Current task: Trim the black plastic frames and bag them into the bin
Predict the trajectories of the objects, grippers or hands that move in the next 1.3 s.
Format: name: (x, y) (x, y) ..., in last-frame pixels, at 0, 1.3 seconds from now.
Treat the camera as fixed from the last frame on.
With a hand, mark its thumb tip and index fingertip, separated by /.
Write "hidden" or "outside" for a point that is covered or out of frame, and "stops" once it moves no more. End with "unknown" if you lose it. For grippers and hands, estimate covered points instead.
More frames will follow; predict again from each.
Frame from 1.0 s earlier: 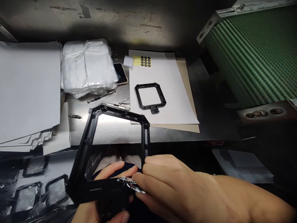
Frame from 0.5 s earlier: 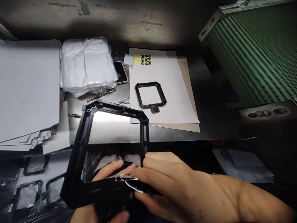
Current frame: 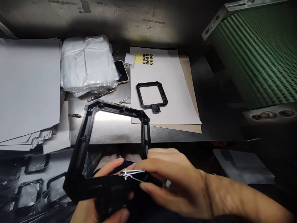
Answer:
left hand: (130, 206)/(119, 162) (129, 200)/(119, 155)
right hand: (145, 186)/(135, 177) (138, 181)/(132, 171)

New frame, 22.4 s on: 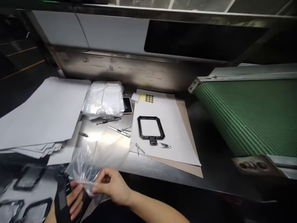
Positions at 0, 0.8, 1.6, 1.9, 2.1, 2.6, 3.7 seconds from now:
black plastic frame: (63, 201) outside outside outside outside outside outside
clear plastic bag: (93, 166) (92, 194) (77, 188) (71, 195) (81, 211) (68, 218) (51, 218)
left hand: (80, 185)/(81, 187) (80, 200)/(74, 213) outside/(47, 210) outside/(56, 214) outside/(47, 211) outside (54, 222)/(62, 219)
right hand: (91, 196)/(99, 187) (90, 213)/(101, 203) (73, 167)/(74, 178) (72, 213)/(73, 220) outside (86, 213)/(83, 217) outside

